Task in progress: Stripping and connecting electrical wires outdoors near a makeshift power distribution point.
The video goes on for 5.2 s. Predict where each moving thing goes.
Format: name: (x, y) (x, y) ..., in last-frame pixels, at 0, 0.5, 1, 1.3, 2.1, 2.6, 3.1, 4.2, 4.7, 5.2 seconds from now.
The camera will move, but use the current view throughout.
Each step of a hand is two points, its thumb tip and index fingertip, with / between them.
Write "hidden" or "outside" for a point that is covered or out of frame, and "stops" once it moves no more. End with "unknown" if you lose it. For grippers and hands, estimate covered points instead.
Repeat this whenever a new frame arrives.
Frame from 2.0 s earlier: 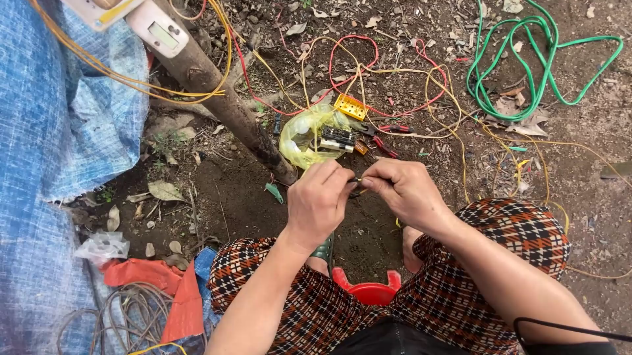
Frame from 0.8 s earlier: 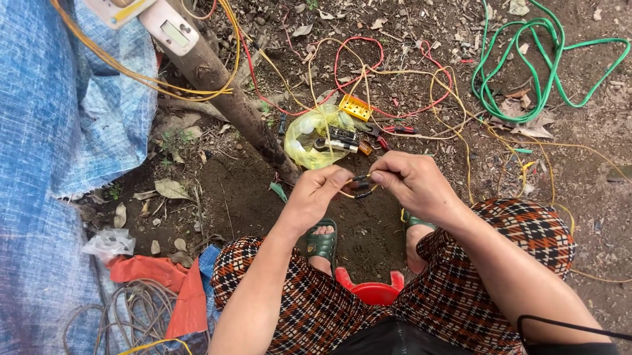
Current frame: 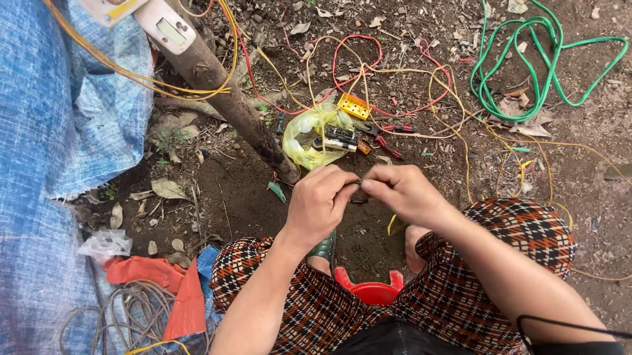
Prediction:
yellow wire with black taped splice: (359, 185) (357, 190) (359, 193) (359, 190) (356, 191) (361, 196) (368, 197) (375, 200) (373, 205) (378, 207)
left hand: (356, 181)/(359, 182) (354, 189)/(353, 192) (356, 186)/(357, 191) (353, 197)/(351, 204) (351, 190)/(356, 193) (354, 190)/(355, 196) (362, 190)/(364, 193) (372, 196)/(369, 202) (373, 198)/(368, 210) (379, 199)/(371, 208)
right hand: (364, 185)/(362, 191) (372, 186)/(363, 188) (363, 189)/(369, 197) (366, 196)/(371, 209) (360, 192)/(363, 184) (367, 193)/(375, 198) (369, 192)/(372, 209) (376, 198)/(387, 207) (379, 202)/(389, 209) (382, 198)/(392, 211)

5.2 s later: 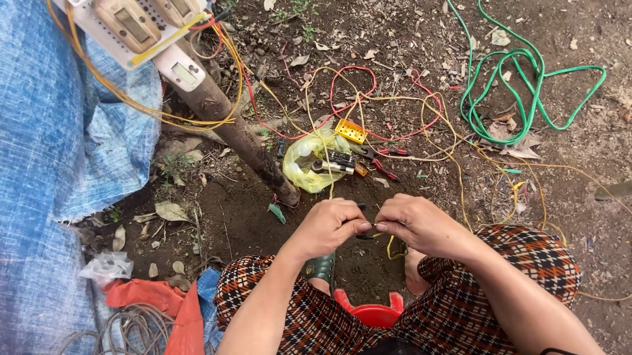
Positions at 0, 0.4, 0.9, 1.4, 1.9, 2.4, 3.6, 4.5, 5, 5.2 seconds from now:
yellow wire with black taped splice: (371, 228) (382, 218) (383, 216) (378, 213) (371, 201) (365, 198) (373, 203) (375, 198) (374, 196) (373, 191)
left hand: (371, 221)/(364, 229) (382, 211)/(374, 215) (380, 214)/(376, 219) (382, 209)/(369, 211) (371, 200)/(355, 208) (369, 194)/(356, 200) (377, 202)/(368, 203) (374, 193)/(366, 203) (373, 198)/(372, 192) (370, 207)/(366, 185)
right hand: (374, 220)/(384, 232) (385, 212)/(388, 224) (387, 209)/(389, 225) (382, 207)/(386, 220) (377, 199)/(380, 208) (369, 196)/(371, 205) (375, 200)/(384, 212) (382, 195)/(382, 208) (384, 191)/(384, 204) (391, 185)/(387, 196)

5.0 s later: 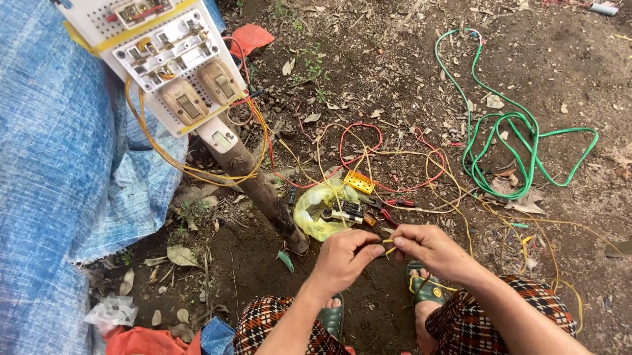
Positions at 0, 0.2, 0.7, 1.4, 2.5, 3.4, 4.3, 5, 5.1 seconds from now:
left hand: (383, 249)/(381, 243) (380, 258)/(376, 236) (381, 254)/(375, 249) (386, 253)/(372, 255) (392, 251)/(377, 248) (374, 241)/(374, 240) (376, 239)/(376, 242) (375, 241)/(370, 243) (372, 241)/(366, 243)

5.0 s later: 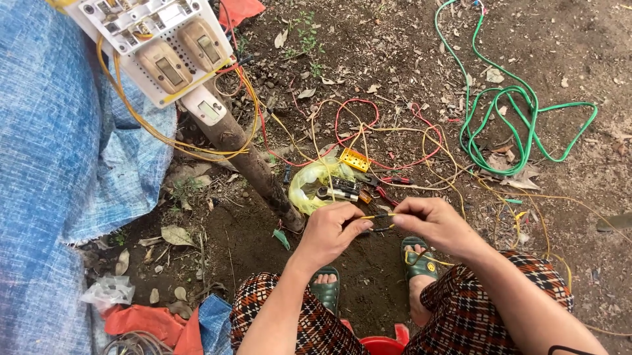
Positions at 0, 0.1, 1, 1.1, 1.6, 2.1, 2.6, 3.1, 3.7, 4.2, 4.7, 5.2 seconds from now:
yellow wire with black taped splice: (380, 221) (376, 221) (291, 177) (279, 178) (330, 193) (376, 198) (362, 210) (361, 211) (356, 197) (353, 194) (353, 190) (371, 187)
left hand: (372, 218)/(367, 220) (369, 218)/(363, 220) (260, 180)/(263, 180) (245, 183)/(248, 181) (318, 193)/(323, 194) (342, 203)/(341, 210) (354, 202)/(359, 203) (361, 204)/(362, 203) (359, 199)/(353, 186) (364, 193)/(358, 173) (343, 178)/(347, 172) (372, 196)/(367, 172)
right hand: (396, 221)/(392, 225) (388, 231)/(385, 229) (438, 184)/(432, 177) (446, 180)/(439, 173) (401, 201)/(396, 176) (388, 206)/(382, 204) (371, 216)/(365, 229) (367, 214)/(361, 227) (373, 212)/(364, 218) (370, 221)/(372, 237) (378, 200)/(375, 222) (376, 191)/(372, 192)

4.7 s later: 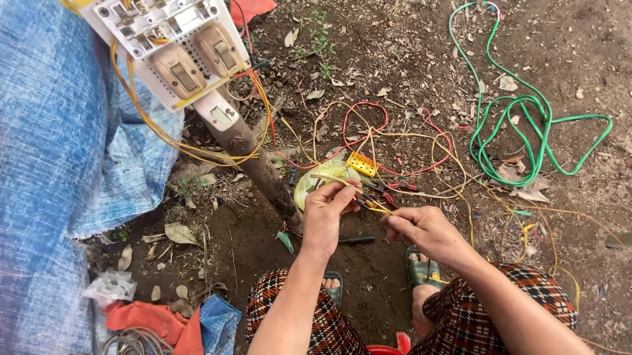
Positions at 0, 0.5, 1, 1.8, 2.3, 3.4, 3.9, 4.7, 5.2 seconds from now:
yellow wire with black taped splice: (363, 200) (382, 197) (379, 200) (287, 204) (285, 258) (296, 260) (316, 265) (349, 256) (304, 229)
left hand: (354, 188)/(358, 181) (383, 208)/(379, 183) (375, 210)/(373, 180) (231, 193)/(246, 201) (245, 239)/(259, 265) unknown
right hand: (389, 212)/(385, 233) (386, 201)/(382, 202) (378, 204)/(382, 203) (408, 203)/(402, 196) (472, 167)/(464, 160) (413, 186)/(413, 186) (462, 168)/(472, 155) (386, 203)/(395, 201) (455, 167)/(465, 182)

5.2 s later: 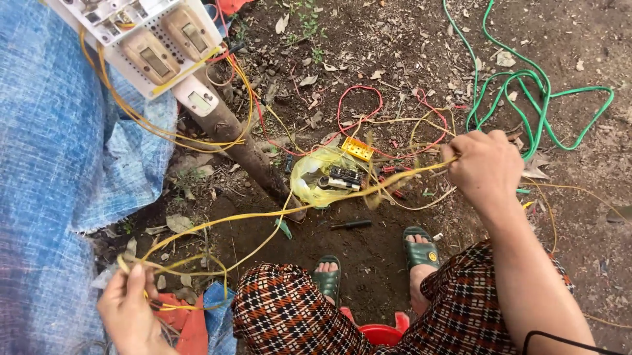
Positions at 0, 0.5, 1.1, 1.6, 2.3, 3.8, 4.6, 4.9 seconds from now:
yellow wire with black taped splice: (291, 211) (333, 224) (376, 235) (304, 171) (353, 160) (287, 216) (321, 239) (344, 242)
left hand: (141, 267)/(142, 261) (181, 280)/(180, 283) (366, 235)/(363, 242) (254, 211)/(256, 221) (198, 240)/(181, 229) (139, 277)/(124, 266) (271, 259)/(250, 242) (349, 258)/(342, 236)
right hand: (441, 143)/(453, 158) (530, 114)/(537, 118) (363, 202)/(349, 179) (479, 124)/(468, 124) (470, 138)/(460, 144) (371, 179)/(364, 189) (339, 228)/(332, 225) (351, 232)/(343, 229)

